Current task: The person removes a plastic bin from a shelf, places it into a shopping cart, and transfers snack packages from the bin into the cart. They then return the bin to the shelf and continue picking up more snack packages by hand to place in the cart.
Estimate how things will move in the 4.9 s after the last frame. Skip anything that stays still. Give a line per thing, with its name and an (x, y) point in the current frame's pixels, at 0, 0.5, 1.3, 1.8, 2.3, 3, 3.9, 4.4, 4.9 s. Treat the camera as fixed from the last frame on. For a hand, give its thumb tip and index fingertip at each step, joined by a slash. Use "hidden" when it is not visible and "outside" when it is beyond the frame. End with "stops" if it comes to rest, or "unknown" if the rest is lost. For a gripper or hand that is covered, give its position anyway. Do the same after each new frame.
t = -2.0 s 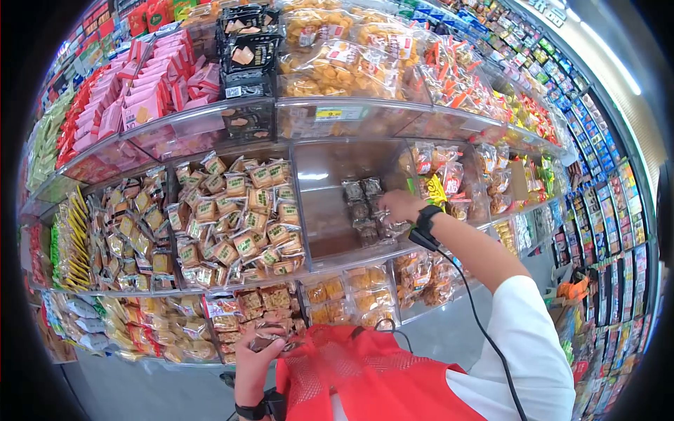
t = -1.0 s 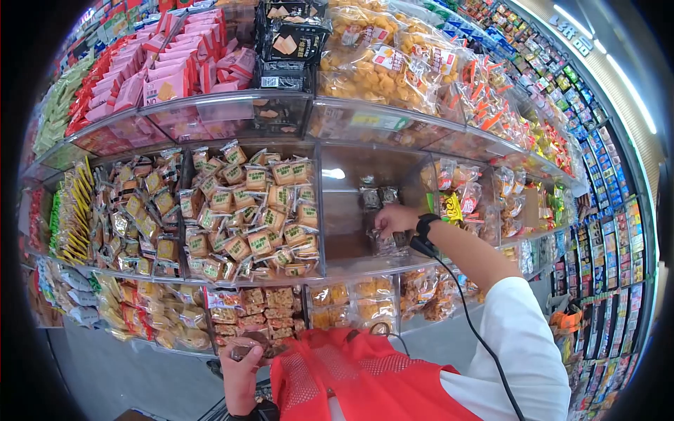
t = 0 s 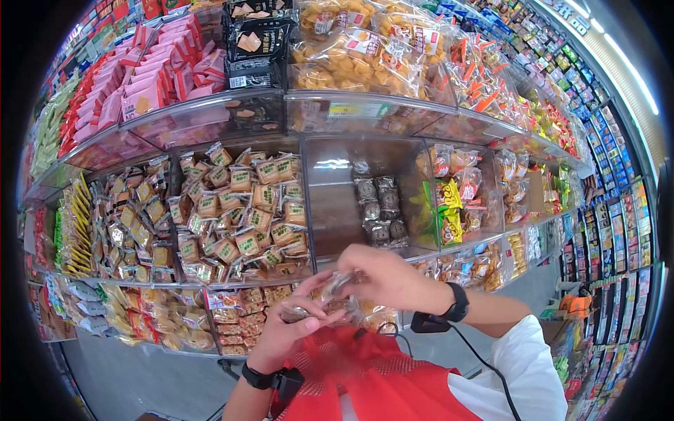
dark cake packet in clear wrapper: (337, 288) (379, 199) (361, 189) (360, 190) (360, 190) hidden hidden hidden hidden
dark cake packet in clear wrapper: (297, 313) (238, 332) (221, 343) (225, 344) (231, 362) (219, 342) (208, 337) (254, 318) (349, 268)
left hand: (316, 322)/(321, 317) (248, 333)/(256, 331) (226, 339)/(231, 337) (231, 338)/(239, 335) (239, 356)/(245, 353) (226, 338)/(232, 335) (214, 334)/(222, 332) (247, 327)/(246, 306) (290, 333)/(294, 325)
right hand: (348, 286)/(346, 266) (377, 208)/(376, 197) (364, 206)/(373, 200) (322, 268)/(327, 278) (314, 293)/(317, 284) (362, 191)/(364, 186) (353, 190)/(366, 189) (329, 210)/(341, 211) (364, 275)/(366, 269)

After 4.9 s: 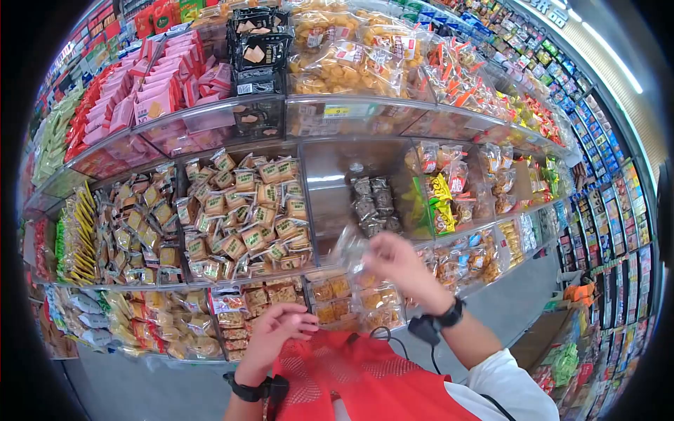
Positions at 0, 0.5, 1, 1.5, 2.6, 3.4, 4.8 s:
dark cake packet in clear wrapper: (351, 250) (382, 195) (383, 203) (378, 203) hidden hidden hidden
left hand: (298, 317)/(302, 311) (236, 338)/(241, 335) (227, 332)/(231, 329) (228, 333)/(232, 330) (226, 348)/(229, 345) outside outside
right hand: (365, 255)/(366, 251) (378, 182)/(377, 186) (383, 191)/(383, 199) (387, 211)/(380, 208) (370, 208)/(361, 204) (357, 265)/(345, 243) (358, 245)/(348, 230)

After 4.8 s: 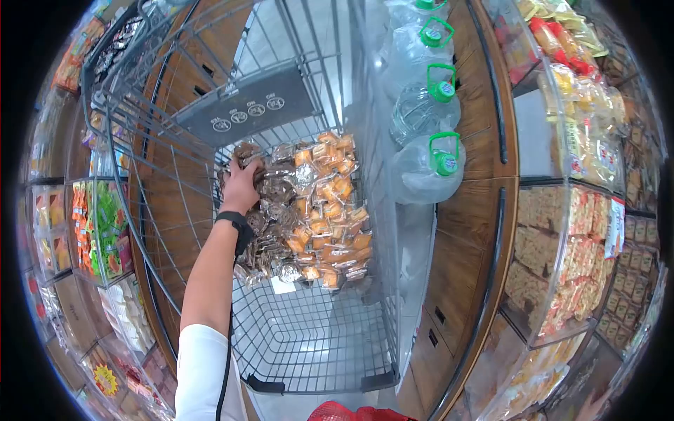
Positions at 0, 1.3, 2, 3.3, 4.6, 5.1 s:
dark cake packet in clear wrapper: hidden hidden (580, 381) (589, 397) hidden hidden

